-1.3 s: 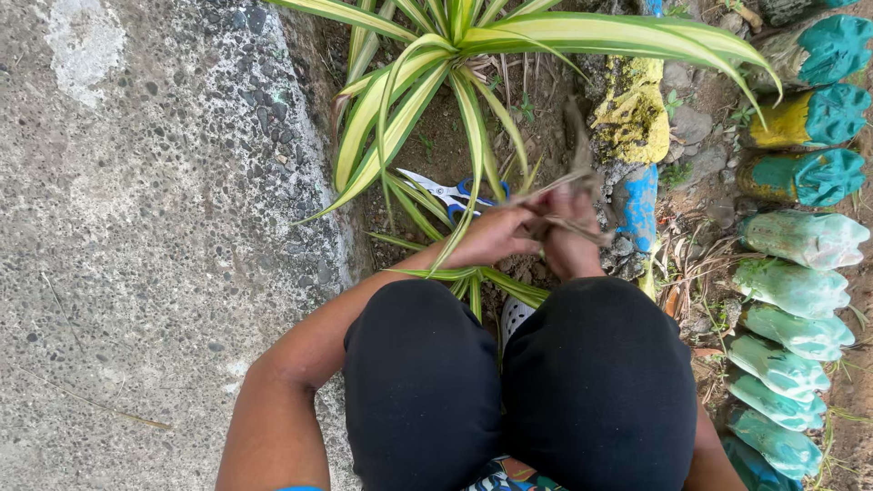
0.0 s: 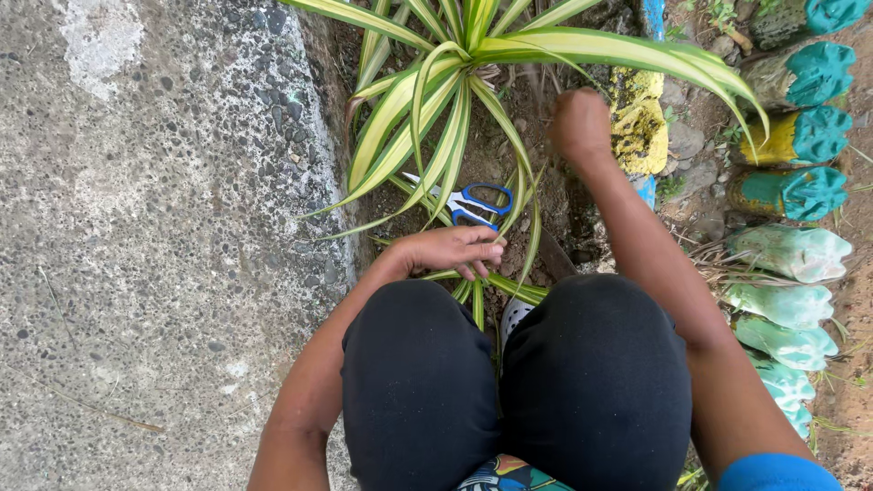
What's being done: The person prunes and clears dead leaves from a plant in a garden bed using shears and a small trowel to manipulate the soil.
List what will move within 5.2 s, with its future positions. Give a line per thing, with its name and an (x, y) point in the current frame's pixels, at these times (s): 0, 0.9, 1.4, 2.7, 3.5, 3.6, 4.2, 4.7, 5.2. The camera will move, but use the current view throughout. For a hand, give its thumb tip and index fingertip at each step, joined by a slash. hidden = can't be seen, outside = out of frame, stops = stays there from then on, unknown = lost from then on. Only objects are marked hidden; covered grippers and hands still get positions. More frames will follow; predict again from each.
blue-handled scissors: (461, 203) (481, 219) (444, 174) (433, 222) stops
dark-handled garden knife: (557, 259) (557, 259) (557, 259) (551, 203) (486, 204) (507, 199) (537, 214) (513, 199) (483, 202)
left hand: (497, 244)/(504, 241) (473, 230)/(473, 187) (446, 198)/(422, 157) (461, 74)/(428, 46) (425, 143)/(421, 116) (424, 146)/(418, 126) (412, 147)/(412, 139) (401, 157)/(394, 159) (408, 164)/(386, 139)
right hand: (555, 118)/(559, 118) (528, 228)/(525, 219) (753, 260)/(754, 251) (585, 265)/(590, 222) (509, 229)/(505, 205) (530, 237)/(529, 212) (571, 269)/(565, 232) (545, 236)/(542, 211) (499, 227)/(497, 204)

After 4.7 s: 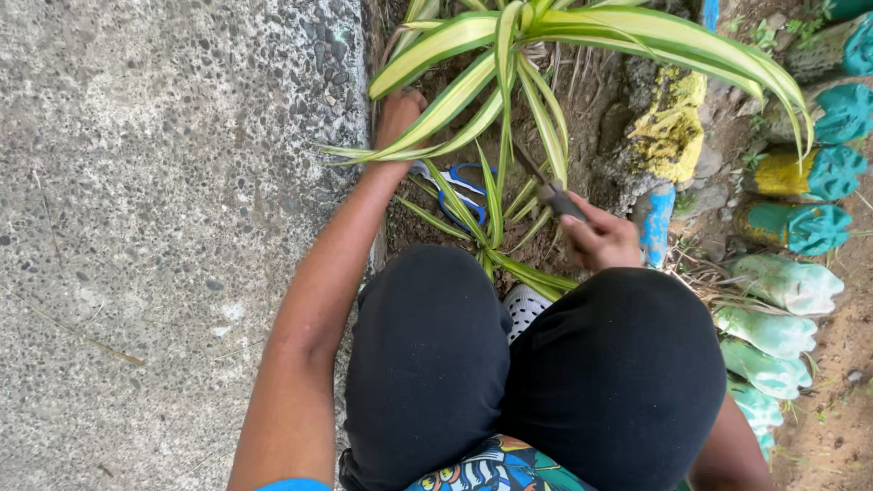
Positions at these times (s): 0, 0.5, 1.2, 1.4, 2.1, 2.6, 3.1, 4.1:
dark-handled garden knife: (540, 181) (508, 178) (527, 182) (543, 192) (522, 182) (510, 174) (508, 161) (594, 229)
left hand: (430, 113)/(422, 113) (433, 124)/(416, 91) (441, 114)/(435, 101) (449, 108)/(444, 104) (425, 60)/(423, 52) (415, 79)/(423, 51) (412, 82)/(411, 62) (552, 144)/(561, 133)
right hand: (569, 225)/(570, 200) (524, 206)/(526, 182) (547, 222)/(548, 187) (572, 247)/(574, 210) (541, 209)/(538, 187) (525, 195)/(522, 171) (522, 184)/(521, 158) (610, 286)/(615, 269)

